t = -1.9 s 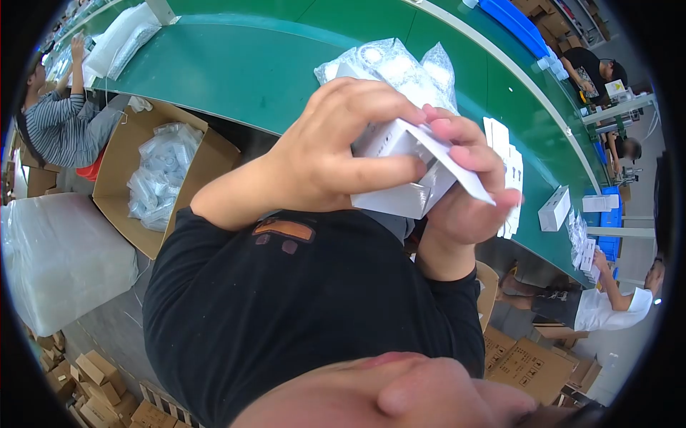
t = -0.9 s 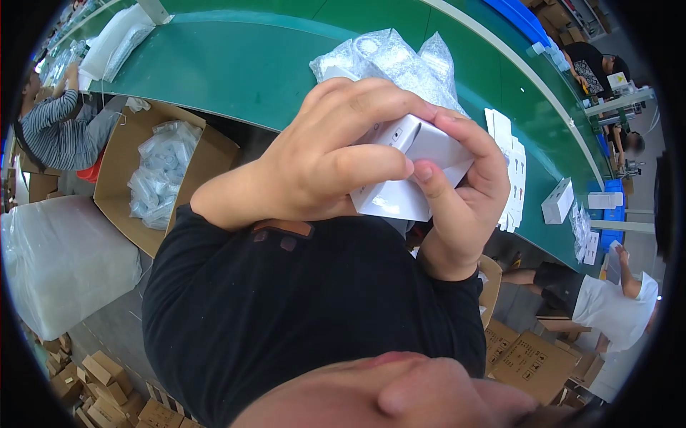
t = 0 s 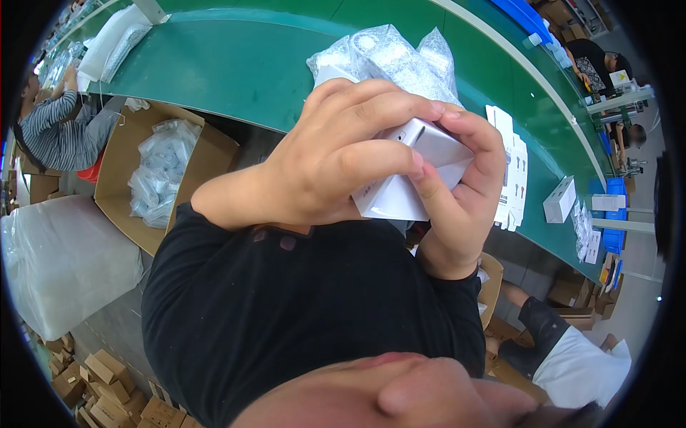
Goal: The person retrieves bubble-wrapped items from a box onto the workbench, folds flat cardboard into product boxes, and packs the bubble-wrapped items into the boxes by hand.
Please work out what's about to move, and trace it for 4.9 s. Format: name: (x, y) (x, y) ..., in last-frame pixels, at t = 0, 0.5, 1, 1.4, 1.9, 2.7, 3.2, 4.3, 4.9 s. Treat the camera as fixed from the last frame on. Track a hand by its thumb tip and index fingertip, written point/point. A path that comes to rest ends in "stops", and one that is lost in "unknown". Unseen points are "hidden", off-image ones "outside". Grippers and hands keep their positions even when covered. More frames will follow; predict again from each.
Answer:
white printed product box: (411, 171) (408, 169) (361, 76) (317, 98) (309, 66) (345, 88) (354, 104) (369, 69) (528, 35)
bubble-wrapped handheld fan: (418, 75) (418, 75) (418, 75) (413, 95) (409, 94) (436, 155) (463, 143) (373, 73) (535, 49)
left hand: (409, 188)/(422, 156) (404, 185)/(413, 150) (326, 144)/(312, 30) (286, 129)/(263, 86) (279, 105)/(270, 54) (276, 103)/(298, 62) (296, 120)/(328, 77) (353, 147)/(329, 46) (348, 103)/(340, 52)
right hand: (411, 166)/(442, 121) (417, 172)/(441, 119) (356, 200)/(341, 192) (428, 100)/(439, 68) (444, 176)/(459, 113) (465, 219)/(485, 163) (484, 184)/(488, 140) (349, 136)/(408, 53) (504, 50)/(544, 63)

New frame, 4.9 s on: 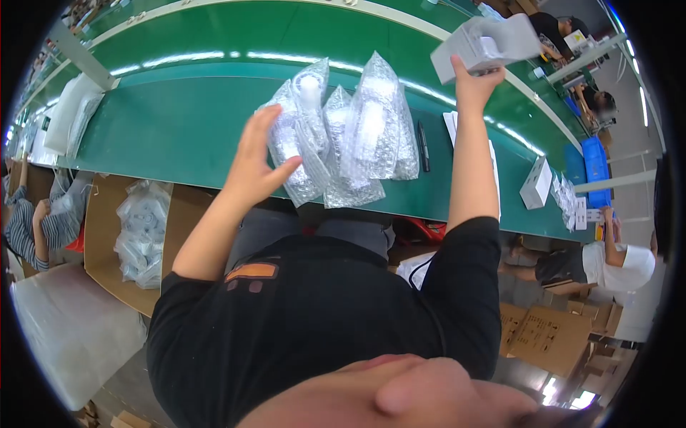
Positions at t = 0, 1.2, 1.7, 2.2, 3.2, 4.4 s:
white printed product box: (474, 51) (520, 114) stops
white printed product box: (491, 171) (485, 189) (516, 186) (441, 218) (314, 235) (262, 208)
left hand: (298, 161)/(280, 110) (274, 170)/(260, 125) (264, 182)/(249, 131) (384, 254)/(436, 173) (306, 212)/(293, 182) (251, 186)/(231, 161)
right hand: (452, 56)/(496, 59) (483, 184)/(503, 179) (530, 181)/(533, 183) (382, 196)/(338, 180) (391, 270)/(346, 237) (308, 231)/(287, 206)

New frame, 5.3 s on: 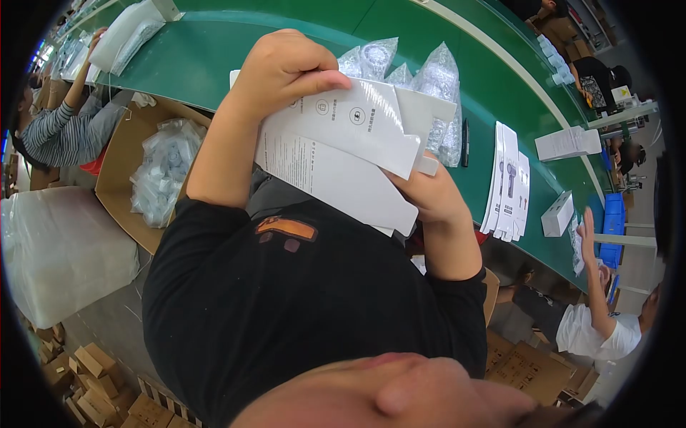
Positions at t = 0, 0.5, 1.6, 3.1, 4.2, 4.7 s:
white printed product box: (341, 148) (344, 139) (402, 152) (451, 136) (430, 179) (436, 194)
left hand: (344, 90)/(328, 77) (346, 85)/(334, 74) (394, 177)/(426, 108) (398, 199)/(420, 89) (404, 177)/(439, 131) (426, 191)/(449, 158)
right hand: (383, 161)/(358, 151) (382, 158)/(363, 138) (452, 150)/(458, 89) (480, 196)/(481, 89) (471, 190)/(469, 141) (467, 197)/(465, 162)

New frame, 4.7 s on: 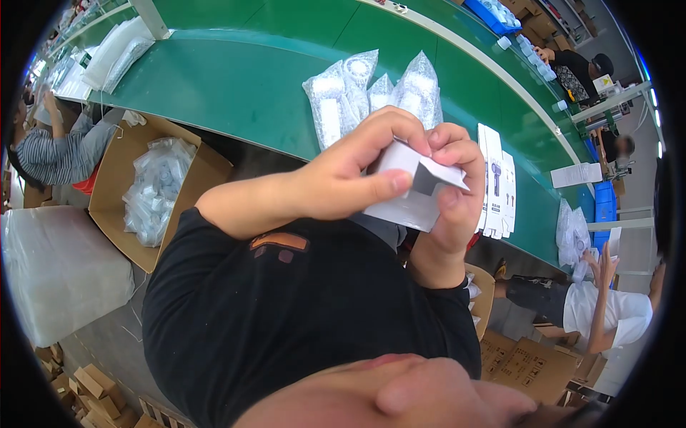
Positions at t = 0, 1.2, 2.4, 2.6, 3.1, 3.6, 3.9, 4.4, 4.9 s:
white printed product box: (413, 187) (414, 189) (402, 181) (409, 175) (411, 187) (409, 189) (409, 180) (402, 183) (398, 180)
left hand: (402, 185)/(423, 153) (401, 221)/(433, 132) (403, 207)/(418, 140) (399, 224)/(421, 119) (378, 267)/(431, 119) (411, 241)/(425, 122) (405, 235)/(419, 117) (397, 239)/(414, 110) (374, 246)/(398, 152)
right hand: (443, 187)/(439, 155) (442, 182)/(462, 154) (406, 180)/(413, 132) (412, 178)/(424, 129) (424, 194)/(436, 131) (414, 185)/(422, 136) (409, 178)/(414, 130) (416, 173)/(414, 130) (421, 181)/(424, 133)

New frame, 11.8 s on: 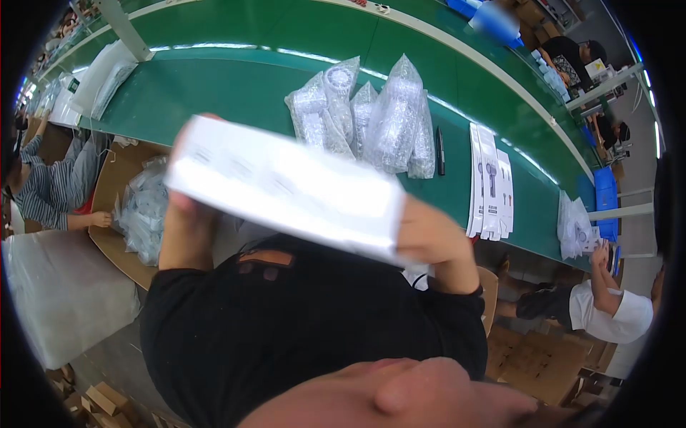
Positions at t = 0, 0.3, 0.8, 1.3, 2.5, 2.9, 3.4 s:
white printed product box: (292, 187) (272, 165) (275, 147) (296, 151) (317, 151) (331, 157) (447, 89)
bubble-wrapped handheld fan: (394, 116) (386, 114) (429, 196) (402, 208) (379, 148) (415, 168) hidden
left hand: (184, 210)/(228, 128) (181, 140)/(238, 111) (187, 129)/(256, 93) (197, 136)/(253, 103) (216, 133)/(273, 106) (228, 129)/(288, 109) (316, 166)/(327, 101)

